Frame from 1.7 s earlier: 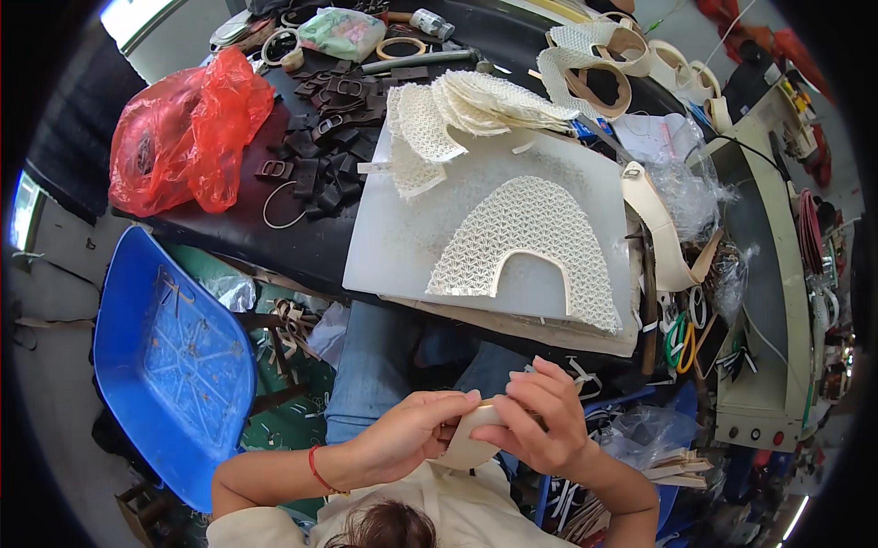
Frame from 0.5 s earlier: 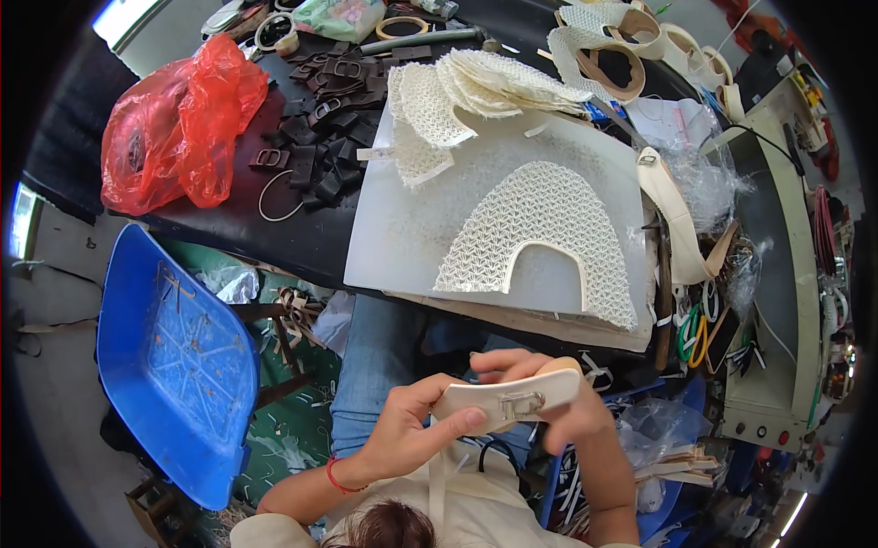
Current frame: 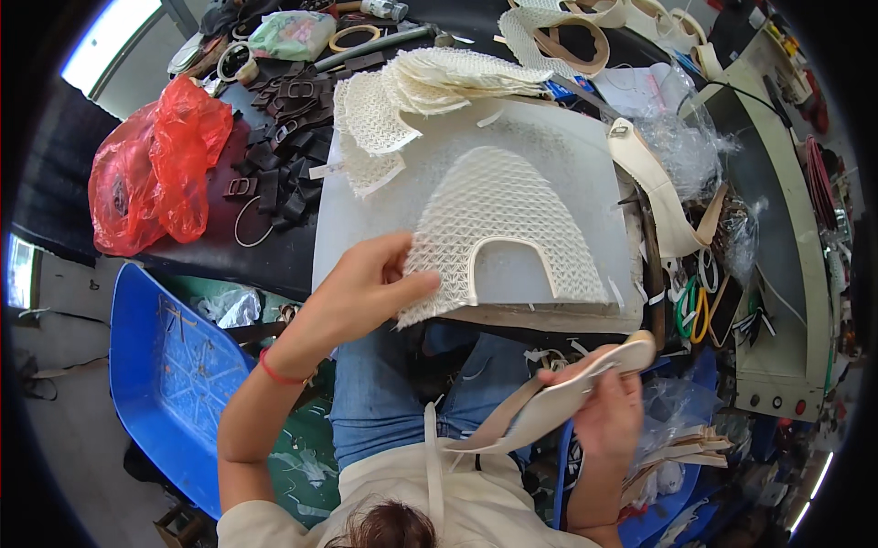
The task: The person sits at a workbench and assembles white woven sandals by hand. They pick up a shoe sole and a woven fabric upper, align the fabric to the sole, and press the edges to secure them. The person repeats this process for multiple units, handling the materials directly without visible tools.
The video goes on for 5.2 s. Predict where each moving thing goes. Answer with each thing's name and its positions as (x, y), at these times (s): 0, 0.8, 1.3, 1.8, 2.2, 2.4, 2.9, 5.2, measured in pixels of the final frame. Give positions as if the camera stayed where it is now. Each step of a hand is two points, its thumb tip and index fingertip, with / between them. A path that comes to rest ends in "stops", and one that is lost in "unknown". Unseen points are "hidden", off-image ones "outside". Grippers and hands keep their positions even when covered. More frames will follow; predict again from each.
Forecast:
white woven fabric upper: (501, 203) (481, 242) (474, 242) (453, 256) (453, 269) (459, 267) (477, 267) (406, 196)
cream sandal strap with buckle: (535, 414) (540, 403) (534, 401) (526, 397) (508, 419) (504, 422) (495, 426) (500, 382)
left hand: (441, 278)/(429, 249) (498, 367)/(511, 356) (502, 382)/(506, 357) (501, 398)/(505, 369) (490, 403)/(495, 380) (485, 395)/(486, 367) (451, 377)/(459, 358) (446, 337)/(457, 339)
right hand: (605, 375)/(592, 352) (547, 376)/(548, 350) (539, 370)/(543, 358) (529, 374)/(550, 345) (519, 388)/(519, 363) (531, 366)/(512, 349) (484, 377)/(466, 345) (551, 439)/(555, 430)

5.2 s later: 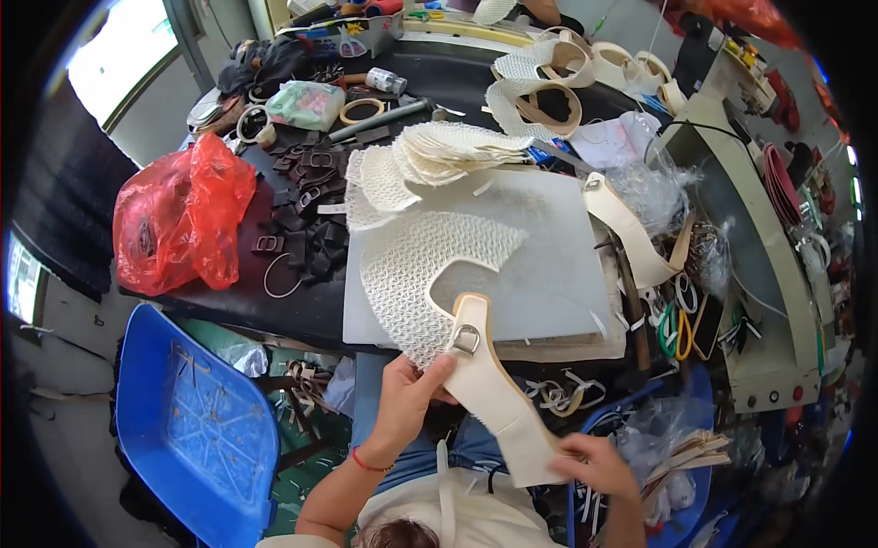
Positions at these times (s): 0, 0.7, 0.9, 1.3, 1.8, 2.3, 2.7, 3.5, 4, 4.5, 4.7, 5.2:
white woven fabric upper: (414, 255) (611, 249) (609, 270) (541, 253) (514, 256) (485, 247) (468, 242) (489, 368) (451, 326) (415, 304) (417, 309) (424, 315)
cream sandal strap with buckle: (501, 404) (549, 208) (565, 274) (411, 228) (390, 244) (557, 307) (579, 327) (546, 441) (531, 456) (471, 404) (475, 391) (480, 388)
left hand: (452, 367)/(462, 370) (577, 334)/(568, 306) (554, 356)/(585, 313) (505, 398)/(540, 397) (511, 384)/(540, 385) (437, 159)/(433, 165) (456, 242)/(440, 208) (507, 333)/(513, 314) (457, 391)/(469, 387) (413, 329)/(447, 320) (419, 338)/(445, 331) (432, 347)/(454, 331)
right hand: (552, 451)/(555, 444) (623, 364)/(598, 350) (586, 341)/(557, 344) (498, 295)/(495, 305) (490, 290)/(479, 316) (579, 326)/(581, 297) (668, 350)/(666, 334) (564, 384)/(547, 383) (559, 389)/(542, 385) (504, 386)/(498, 363) (505, 367)/(517, 323) (509, 355)/(522, 313)

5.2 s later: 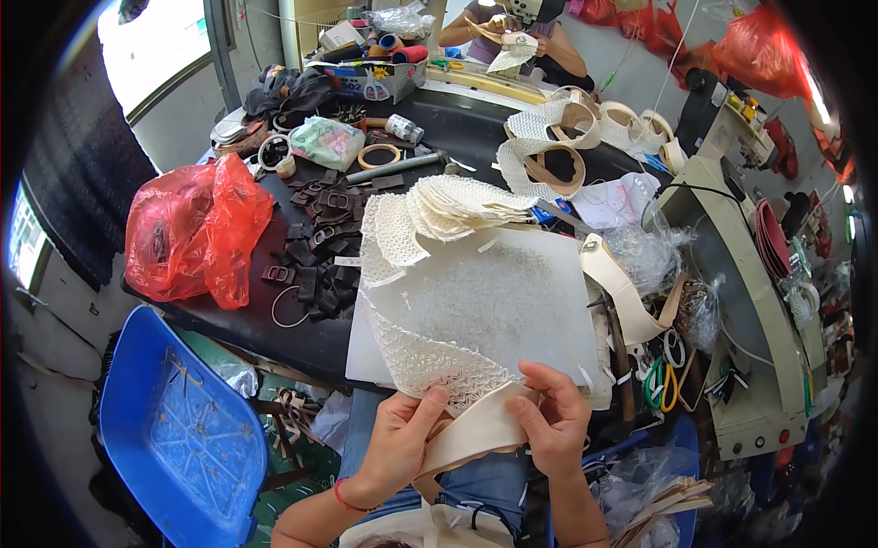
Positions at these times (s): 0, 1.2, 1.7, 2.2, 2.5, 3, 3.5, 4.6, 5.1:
white woven fabric upper: (432, 360) (441, 346) (442, 357) (450, 355) (446, 355) (448, 357) (450, 359) (441, 384) (440, 394)
cream sandal strap with buckle: (477, 432) (461, 448) (464, 461) (477, 466) (480, 459) (474, 467) (468, 475) (466, 482) (461, 483)
left hand: (437, 390)/(457, 378) (453, 455)/(442, 422) (447, 466)/(433, 441) (444, 467)/(433, 447) (450, 471)/(437, 461) (444, 471)/(433, 456) (443, 469)/(432, 451) (433, 471)/(414, 449) (432, 470)/(411, 446)
right hand: (507, 404)/(522, 366) (476, 406)/(497, 417) (467, 435)/(470, 421) (455, 445)/(450, 430) (456, 429)/(453, 419) (452, 447)/(445, 438) (451, 446)/(438, 435) (443, 462)/(441, 454) (459, 477)/(459, 459)

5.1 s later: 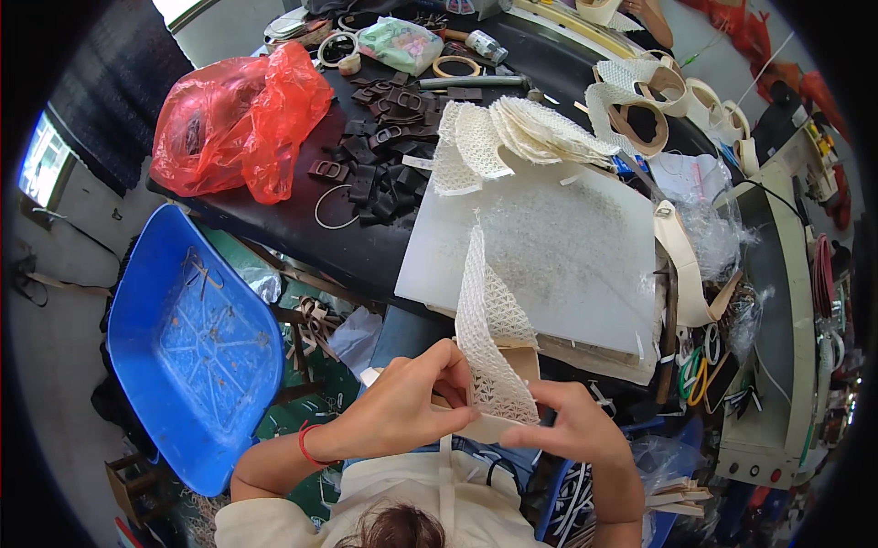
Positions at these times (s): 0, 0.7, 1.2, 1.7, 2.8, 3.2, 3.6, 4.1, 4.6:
white woven fabric upper: (484, 329) (539, 304) (531, 313) (718, 40) (658, 80) stops
cream sandal strap with buckle: (484, 430) (458, 398) (447, 391) (704, 92) (687, 120) stops
white woven fabric upper: (479, 144) (479, 144) (479, 144) (557, 118) (547, 160) (530, 391) (520, 401) (510, 415) (541, 347)
left hand: (477, 417)/(459, 385) (488, 413)/(496, 395) (503, 415)/(512, 377) (544, 113)/(555, 112) (639, 261)/(660, 245) (571, 340)/(568, 335) (562, 344)/(562, 343) (550, 351)/(550, 347) (546, 324)/(546, 297)
right hand: (503, 429)/(503, 407) (526, 426)/(534, 398) (539, 436)/(557, 425) (747, 95)/(750, 86) (655, 330)/(674, 312) (603, 340)/(612, 327) (589, 358)/(596, 333) (568, 351)/(576, 339) (598, 388)/(618, 366)

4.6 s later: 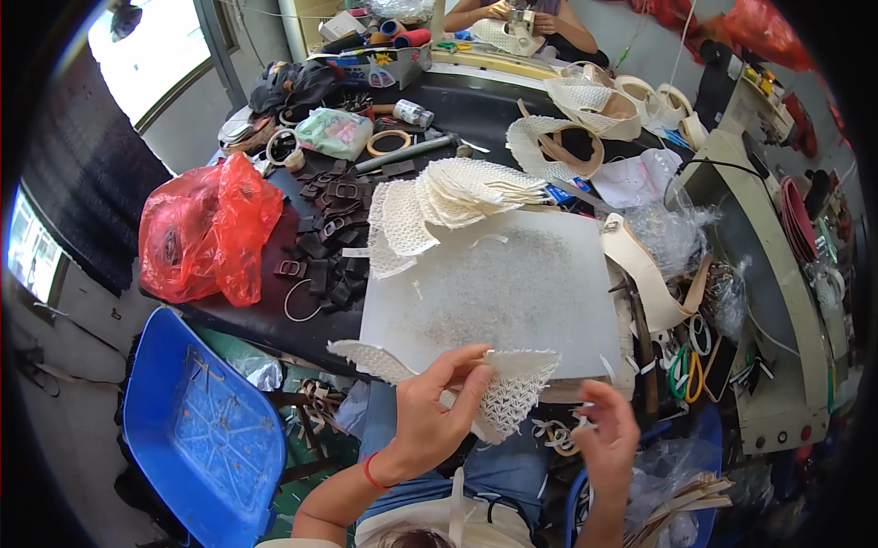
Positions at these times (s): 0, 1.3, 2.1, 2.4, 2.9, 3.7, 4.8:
white woven fabric upper: (494, 395) (472, 414) (455, 410) (451, 409) (434, 387) (484, 307) (479, 287)
cream sandal strap with buckle: (646, 278) (646, 278) (646, 278) (646, 278) (646, 278) (658, 256) (471, 465)
left hand: (484, 376)/(481, 351) (429, 373)/(440, 368) (432, 382)/(428, 386) (432, 385)/(431, 389) (404, 374)/(406, 367) (503, 336)/(500, 299) (478, 443)/(495, 450)
right hand: (560, 420)/(578, 395) (450, 371)/(446, 358) (456, 389)/(440, 366) (453, 387)/(446, 371) (539, 383)/(544, 374) (657, 297)/(691, 257) (508, 460)/(493, 441)

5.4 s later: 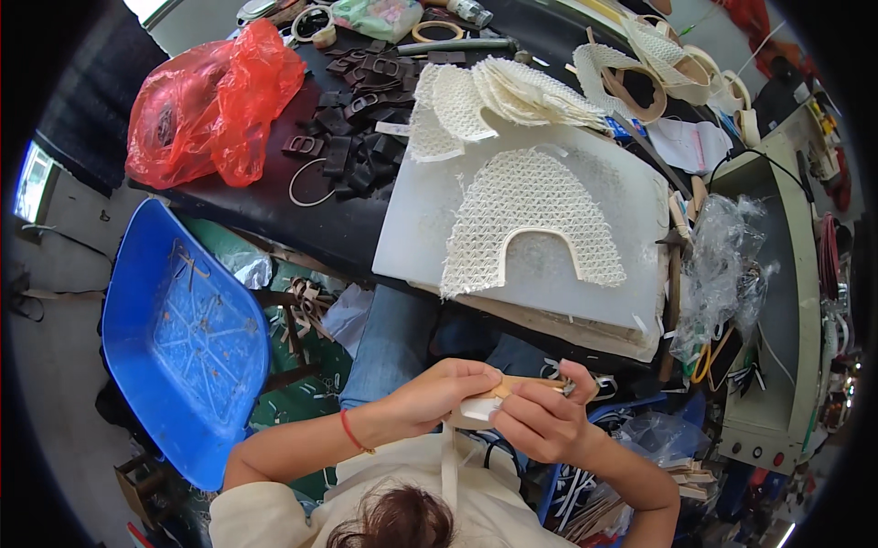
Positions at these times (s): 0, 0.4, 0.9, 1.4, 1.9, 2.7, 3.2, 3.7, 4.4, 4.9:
white woven fabric upper: (528, 200) (528, 200) (528, 200) (528, 200) (524, 228) (496, 240) (470, 253) (477, 261) (493, 205) (569, 213)
cream sandal strap with buckle: (487, 404) (515, 407) (499, 383) (501, 372) (569, 428) (537, 396) (525, 408) (524, 413) (570, 405) (801, 307)
left hand: (499, 371)/(510, 385) (518, 384)/(522, 404) (492, 404)/(500, 372) (446, 253)/(426, 208) (509, 342)/(518, 335) (500, 373)/(502, 357) (509, 393)/(510, 362) (511, 403)/(513, 383) (512, 370)/(508, 397) (730, 379)/(748, 333)
right hand: (505, 413)/(504, 418) (506, 429)/(499, 440) (510, 397)/(514, 374) (549, 372)/(548, 357) (611, 372)/(610, 355) (556, 355)/(553, 338) (541, 363)/(550, 336) (541, 366)/(538, 353) (605, 482)/(614, 466) (740, 404)/(747, 347)

